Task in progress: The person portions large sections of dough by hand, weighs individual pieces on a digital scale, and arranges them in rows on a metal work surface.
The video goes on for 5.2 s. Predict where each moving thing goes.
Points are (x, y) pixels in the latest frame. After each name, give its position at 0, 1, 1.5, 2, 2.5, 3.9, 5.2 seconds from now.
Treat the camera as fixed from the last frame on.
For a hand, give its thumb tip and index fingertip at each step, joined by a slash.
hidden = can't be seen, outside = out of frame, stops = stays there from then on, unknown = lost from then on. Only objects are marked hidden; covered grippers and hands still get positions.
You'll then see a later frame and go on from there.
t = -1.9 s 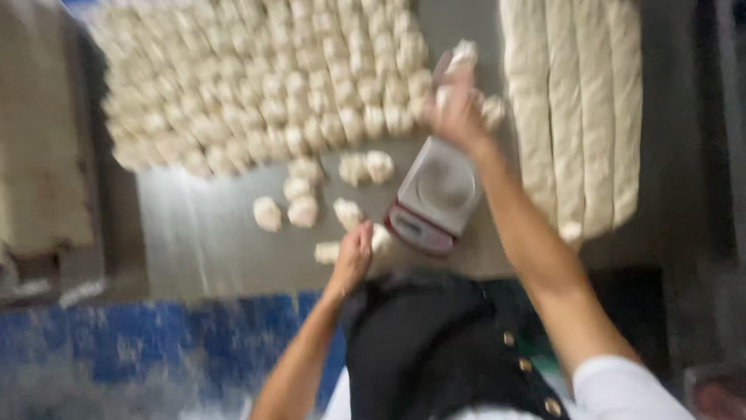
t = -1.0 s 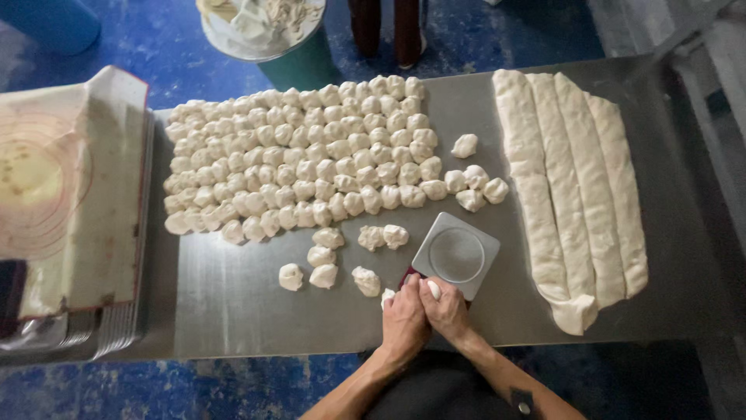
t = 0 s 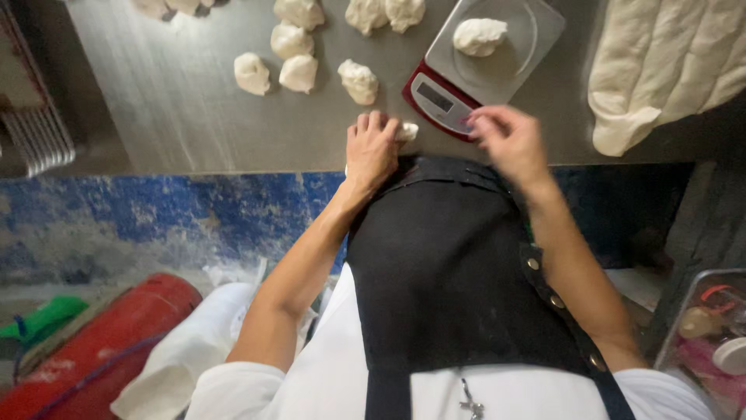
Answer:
dough piece: (403, 132) (364, 147) (359, 145) (366, 146) (359, 132) (391, 110) outside
left hand: (394, 140)/(393, 115) (419, 159)/(421, 151) (421, 130)/(413, 126) (433, 162)/(428, 145) (426, 149)/(423, 112) (377, 135)/(388, 123) (331, 109)/(333, 101)
right hand: (477, 114)/(468, 110) (434, 146)/(435, 146) (453, 91)/(484, 27) (439, 147)/(442, 140) (557, 25)/(534, 17) (383, 133)/(389, 78) outside

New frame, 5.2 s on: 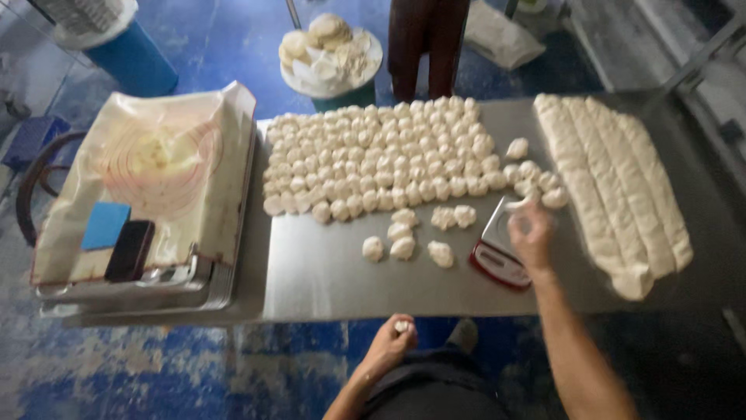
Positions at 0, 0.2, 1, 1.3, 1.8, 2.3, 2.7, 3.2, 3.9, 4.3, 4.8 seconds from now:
dough piece: (521, 224) (512, 219) (512, 219) (512, 219) (512, 219) (512, 219) (512, 219) (474, 242) (459, 273) (476, 262) (452, 141)
small dough scrap: (402, 327) (400, 335) (478, 350) (452, 335) (476, 374) (455, 360) (470, 370) (442, 375) (364, 384) stops
dough ball: (441, 253) (441, 253) (441, 253) (441, 253) (441, 253) (441, 253) (441, 253) (441, 253) (390, 278) (394, 251) (435, 256)
left hand: (413, 330)/(413, 328) (408, 332)/(417, 349) (482, 340)/(482, 333) (466, 319)/(464, 321) (485, 366)/(479, 368) (453, 339)/(453, 345) (481, 349)/(479, 352) (459, 351)/(453, 349) (409, 342)/(397, 321) (406, 305)/(406, 307) (438, 315)/(445, 329)
right hand: (512, 232)/(512, 225) (433, 324)/(429, 308) (556, 262)/(555, 253) (473, 303)/(479, 280) (488, 340)/(487, 339) (471, 311)/(472, 300) (487, 344)/(484, 340) (468, 294)/(469, 270) (469, 284)/(460, 291) (478, 269)/(473, 277) (449, 158)/(457, 140)

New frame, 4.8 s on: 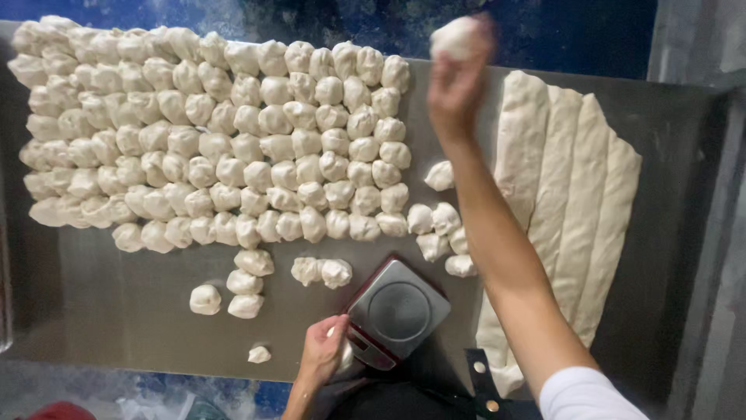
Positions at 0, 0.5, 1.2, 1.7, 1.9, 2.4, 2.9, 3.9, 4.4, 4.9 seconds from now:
dough piece: (455, 39) (403, 67) stops
dough ball: (439, 176) (417, 169) (398, 97) stops
dough ball: (342, 350) (327, 324) (378, 232) (390, 181) (394, 163) (404, 122) stops
dough ball: (336, 273) (336, 273) (336, 273) (336, 273) (316, 268) (423, 275) (415, 148) (403, 151) stops
dough ball: (307, 271) (307, 271) (307, 271) (307, 271) (289, 267) (269, 295) (348, 321) (399, 179) stops
dough ball: (445, 217) (445, 217) (445, 217) (445, 217) (445, 217) (445, 217) (441, 217) (431, 217) (485, 225) (414, 60)
dough ball: (420, 218) (420, 218) (420, 218) (420, 218) (420, 218) (420, 218) (420, 218) (398, 218) (405, 223) (376, 279)
left hand: (345, 317)/(350, 332) (335, 301)/(335, 321) (373, 269)/(356, 226) (283, 300)/(283, 283) (284, 281)/(281, 258) (237, 277)/(268, 278) (347, 284)/(354, 314) (391, 246)/(393, 225) (401, 210)/(411, 208) (398, 247)/(396, 257)
right hand: (436, 55)/(469, 17) (411, 162)/(418, 143) (395, 211)/(390, 193) (397, 142)/(407, 131) (312, 288)/(308, 257) (429, 279)/(414, 264) (421, 154)/(459, 117) (436, 228)/(438, 205) (485, 220)/(488, 197) (413, 66)/(427, 38)

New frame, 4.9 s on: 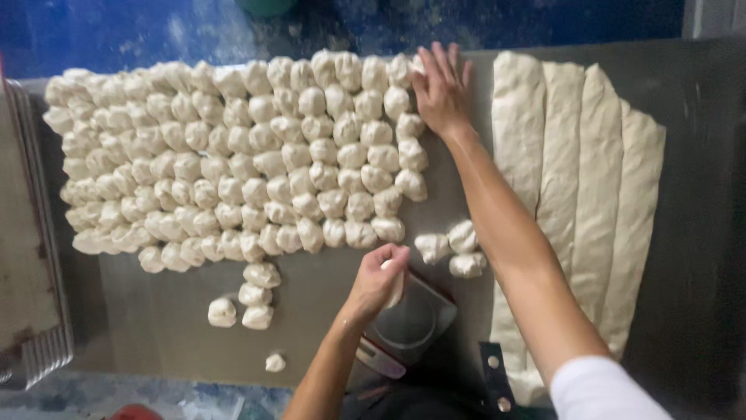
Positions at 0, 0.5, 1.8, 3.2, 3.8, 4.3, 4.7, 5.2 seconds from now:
dough ball: (467, 265) (467, 265) (461, 271) (409, 236) stops
dough ball: (420, 64) (432, 74) stops
dough ball: (393, 280) (484, 102) hidden (428, 107) stops
dough ball: (432, 247) (432, 247) (384, 302) (455, 75) (451, 87) stops
dough ball: (261, 274) (261, 274) (261, 274) (261, 274) (267, 275) (370, 279) (474, 144) (437, 143)
dough ball: (255, 295) (255, 295) (255, 295) (255, 295) (252, 298) (202, 322) (346, 294) (414, 230)
left hand: (407, 248)/(408, 258) (426, 218)/(426, 199) (406, 305)/(396, 298) (309, 318)/(315, 306) (246, 312)/(226, 303) (164, 319)/(190, 300) (359, 303)/(361, 303) (383, 248)/(375, 213)
right hand: (414, 71)/(425, 41) (470, 113)/(485, 91) (447, 258)/(455, 238) (440, 103)/(456, 92) (271, 292)/(244, 284) (327, 294)/(336, 285) (428, 149)/(454, 145) (432, 208)/(428, 209)

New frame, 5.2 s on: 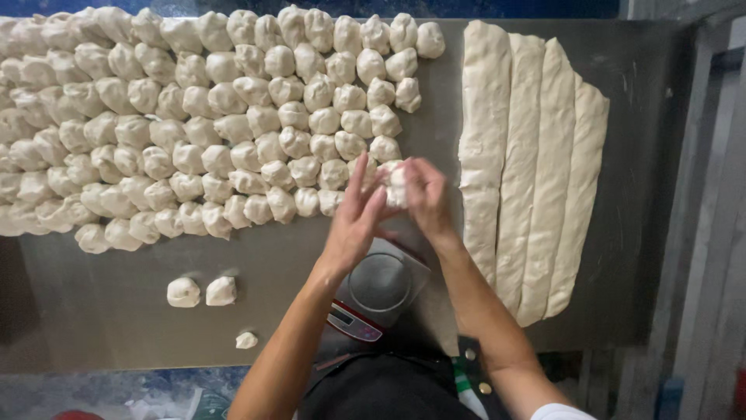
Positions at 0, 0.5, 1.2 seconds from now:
dough ball: (394, 187) (411, 144) hidden
dough ball: (221, 291) (220, 298) (391, 242)
dough ball: (183, 292) (183, 292) (166, 287)
left hand: (373, 199)/(360, 165) (234, 290)/(227, 281) (181, 277)/(168, 272)
right hand: (414, 162)/(407, 165) (399, 147)/(417, 118) (396, 214)/(385, 227)

